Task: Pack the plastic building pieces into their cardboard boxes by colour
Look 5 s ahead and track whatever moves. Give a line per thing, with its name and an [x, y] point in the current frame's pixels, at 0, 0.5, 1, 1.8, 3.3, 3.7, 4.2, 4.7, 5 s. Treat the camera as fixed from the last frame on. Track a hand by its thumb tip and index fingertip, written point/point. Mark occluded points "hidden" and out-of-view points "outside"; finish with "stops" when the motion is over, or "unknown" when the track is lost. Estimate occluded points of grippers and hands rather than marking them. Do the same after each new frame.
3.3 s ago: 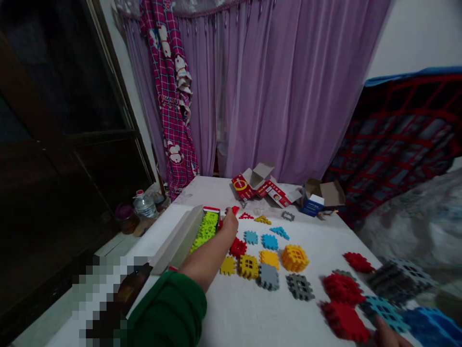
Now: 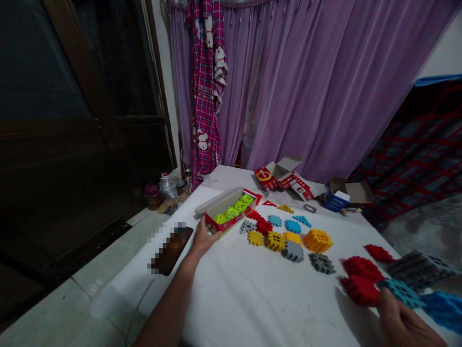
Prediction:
left hand: [220, 232]/[207, 214] [214, 222]/[206, 204] [213, 216]/[208, 200] [198, 187]/[198, 192] [210, 205]/[215, 199] [214, 205]/[216, 198] [216, 206]/[217, 198] [216, 195]/[217, 191] [217, 186]/[217, 187]
right hand: [379, 294]/[375, 302] [272, 205]/[273, 200] [262, 202]/[259, 202] [263, 186]/[262, 189] [258, 199]/[256, 195] [258, 205]/[252, 195] [257, 204]/[251, 195] [256, 197]/[252, 191] [254, 188]/[252, 184]

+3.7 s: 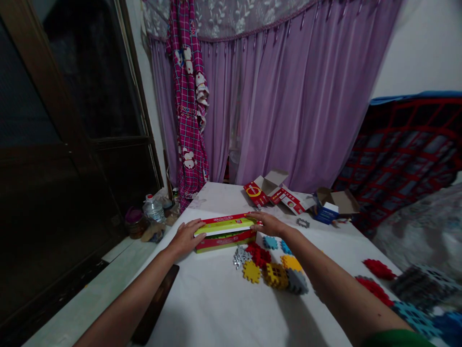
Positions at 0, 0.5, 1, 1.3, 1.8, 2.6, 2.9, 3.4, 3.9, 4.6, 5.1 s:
left hand: [203, 234]/[205, 224] [206, 235]/[207, 223] [205, 221]/[206, 216] [205, 211]/[205, 211] [206, 202]/[203, 209] [205, 219]/[206, 220] [204, 222]/[206, 223] [203, 230]/[207, 228] [205, 235]/[204, 221] [205, 235]/[210, 225] [216, 238]/[221, 231]
right hand: [251, 227]/[244, 216] [250, 227]/[243, 216] [248, 219]/[244, 211] [245, 209]/[242, 204] [242, 199]/[239, 200] [248, 212]/[245, 214] [247, 211]/[246, 214] [247, 220]/[245, 218] [250, 229]/[243, 214] [248, 229]/[241, 218] [245, 233]/[239, 222]

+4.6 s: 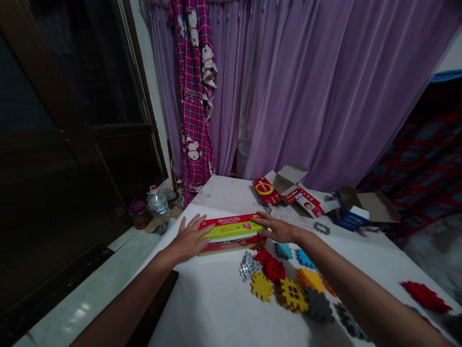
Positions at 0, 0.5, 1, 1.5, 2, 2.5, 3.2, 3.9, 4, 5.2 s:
red and yellow-green cardboard box: [230, 233] [234, 232] [236, 231] [224, 210] [223, 206] stops
blue cardboard box with brown interior: [365, 210] [365, 210] [365, 210] [365, 210] [365, 210] [365, 210] [366, 208] [375, 196] [354, 198] [234, 249]
left hand: [209, 239]/[214, 226] [220, 242]/[226, 234] [220, 242]/[222, 213] [225, 219]/[213, 204] [258, 224]/[255, 213] [305, 228]/[304, 222] [352, 217]/[354, 212] [371, 235]/[366, 238] [362, 246]/[356, 249] [213, 258]/[219, 229]
right hand: [258, 234]/[250, 220] [255, 239]/[248, 225] [320, 263]/[310, 240] [406, 307]/[392, 287] outside outside outside outside [457, 278]/[441, 260] [273, 228]/[271, 230]

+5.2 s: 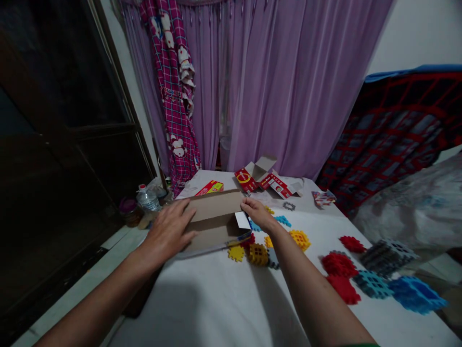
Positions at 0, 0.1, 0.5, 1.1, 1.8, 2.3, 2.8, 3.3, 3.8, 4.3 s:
blue cardboard box with brown interior: [211, 224] [206, 233] [191, 244] [204, 242] [204, 239] [199, 232] [199, 230] stops
left hand: [193, 231]/[198, 210] [183, 230]/[184, 204] [170, 238]/[175, 230] [180, 239]/[184, 229] [222, 283]/[222, 261] [205, 268]/[211, 258] [211, 257]/[216, 249] [218, 250]/[219, 244] stops
right hand: [239, 205]/[239, 207] [230, 206]/[232, 209] [219, 199]/[217, 200] [261, 240]/[258, 237] [294, 259]/[293, 253] [297, 263]/[295, 258] [304, 271]/[301, 265] [298, 279]/[291, 271] stops

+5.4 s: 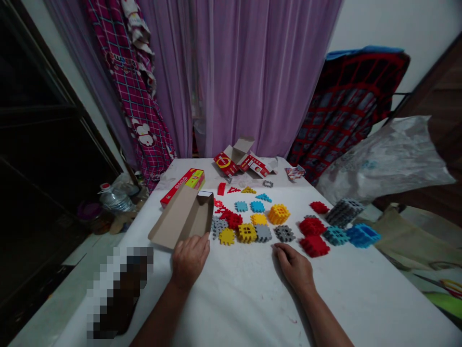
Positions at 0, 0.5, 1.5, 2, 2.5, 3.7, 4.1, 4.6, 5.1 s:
right hand: [279, 249]/[274, 246] [278, 249]/[273, 246] [279, 249]/[272, 246] [278, 250]/[270, 247] [280, 250]/[271, 246] [280, 250]/[271, 246] [271, 245]/[267, 231] [264, 242]/[255, 222] [265, 241]/[257, 219]

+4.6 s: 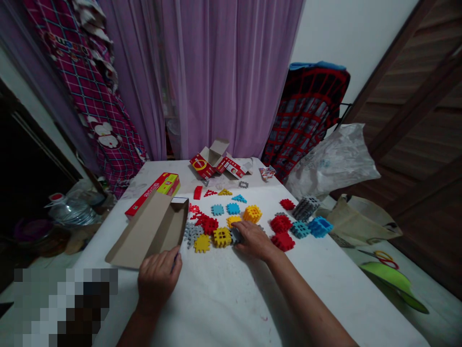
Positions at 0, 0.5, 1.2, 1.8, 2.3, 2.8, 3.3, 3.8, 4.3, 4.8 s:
blue cardboard box with brown interior: [154, 232] [155, 231] [157, 231] [157, 239] [166, 239] [169, 239] [170, 241] [165, 242] [163, 241] [158, 236]
stack of grey square building pieces: [236, 234] [237, 235] [210, 218] [204, 214] [212, 212] [211, 213] [210, 212] [192, 208] [179, 219] [179, 219]
left hand: [178, 254]/[179, 250] [178, 254]/[181, 249] [177, 255]/[181, 250] [166, 233]/[169, 224] [177, 201]/[177, 201] [178, 192]/[182, 191] [178, 202]/[180, 205] [162, 206]/[171, 197] [153, 219]/[161, 209] [168, 228]/[174, 223]
right hand: [239, 245]/[231, 226] [240, 243]/[232, 223] [210, 231]/[206, 209] [200, 224]/[196, 203] [209, 221]/[207, 202] [208, 221]/[204, 203] [207, 220]/[204, 202] [188, 216]/[185, 198] [184, 208]/[181, 192] [249, 211]/[245, 212]

